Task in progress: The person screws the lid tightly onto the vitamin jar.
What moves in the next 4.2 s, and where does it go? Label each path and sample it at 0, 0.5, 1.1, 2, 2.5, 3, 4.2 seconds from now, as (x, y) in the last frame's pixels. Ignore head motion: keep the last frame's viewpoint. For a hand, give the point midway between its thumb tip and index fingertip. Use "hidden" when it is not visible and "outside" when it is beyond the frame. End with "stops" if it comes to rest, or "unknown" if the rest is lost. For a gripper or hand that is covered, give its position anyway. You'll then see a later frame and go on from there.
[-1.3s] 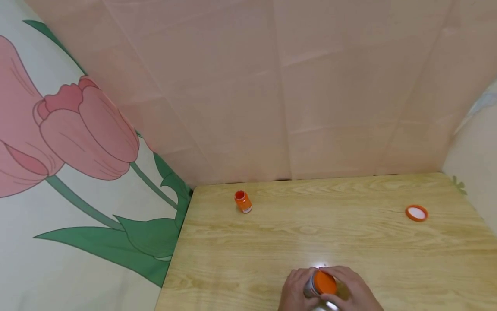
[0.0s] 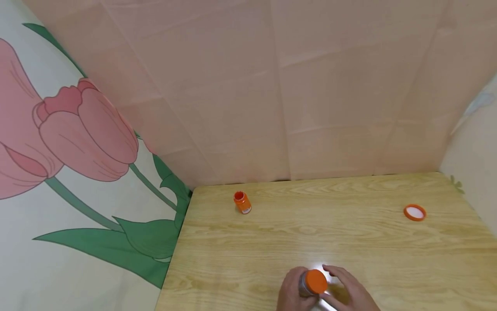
white vitamin jar with orange cap: (312, 283) (295, 282) (270, 277) (240, 266) (239, 265) stops
left hand: (324, 283) (309, 281) (283, 275) (253, 265) (253, 264) (251, 265) (275, 273)
right hand: (330, 283) (336, 283) (340, 284) (341, 286) (344, 285) (346, 284) (355, 281)

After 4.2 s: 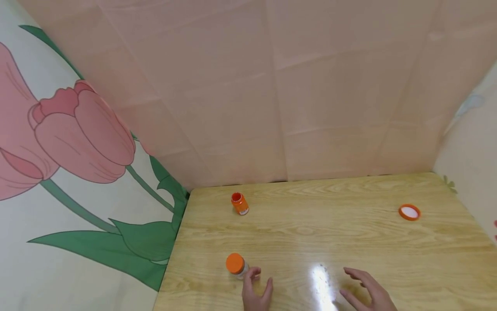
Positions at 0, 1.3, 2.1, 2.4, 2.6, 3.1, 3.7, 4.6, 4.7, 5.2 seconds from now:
left hand: (273, 273) (270, 249) (268, 242) (266, 238) (265, 236) (261, 226) (257, 219) (252, 212) (252, 211) (252, 207)
right hand: (352, 281) (367, 270) (378, 260) (380, 256) (382, 254) (389, 246) (396, 239) (409, 229) (410, 228) (415, 220)

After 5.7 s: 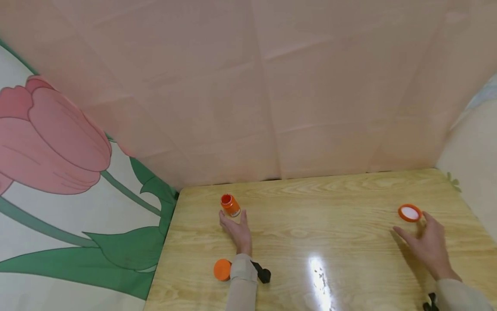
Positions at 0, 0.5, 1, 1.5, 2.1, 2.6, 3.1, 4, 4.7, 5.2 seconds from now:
orange vitamin jar: (230, 205) (230, 205) (229, 204) (229, 204) (232, 207) (235, 210) (239, 215) (253, 227) (264, 238) (276, 246)
orange lid with white liner: (410, 213) (410, 213) (410, 213) (411, 214) (419, 219) (416, 224) (410, 228) (400, 236) (390, 247) (380, 252)
left hand: (241, 210) (241, 209) (239, 206) (237, 205) (241, 205) (246, 209) (249, 214) (263, 224) (275, 235) (288, 244)
right hand: (420, 219) (422, 216) (423, 215) (423, 212) (427, 217) (423, 222) (418, 225) (406, 235) (396, 246) (387, 251)

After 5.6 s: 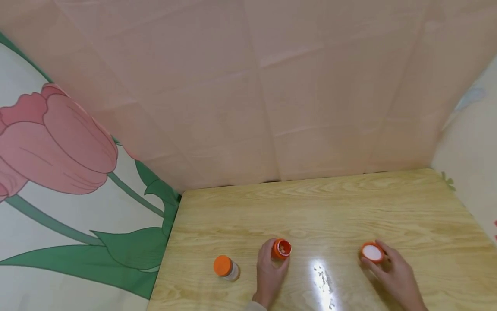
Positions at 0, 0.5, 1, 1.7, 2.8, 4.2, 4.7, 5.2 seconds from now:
orange vitamin jar: (281, 250) (287, 257) (295, 266) (299, 272) (298, 271) (311, 285) stops
orange lid with white liner: (372, 253) (363, 259) (357, 266) (350, 277) (341, 278) (332, 285) (326, 284) (322, 283)
left hand: (293, 248) (299, 256) (307, 265) (310, 273) (309, 271) (324, 285) stops
right hand: (379, 251) (370, 257) (364, 265) (358, 278) (347, 279) (336, 285) (333, 283) (327, 282)

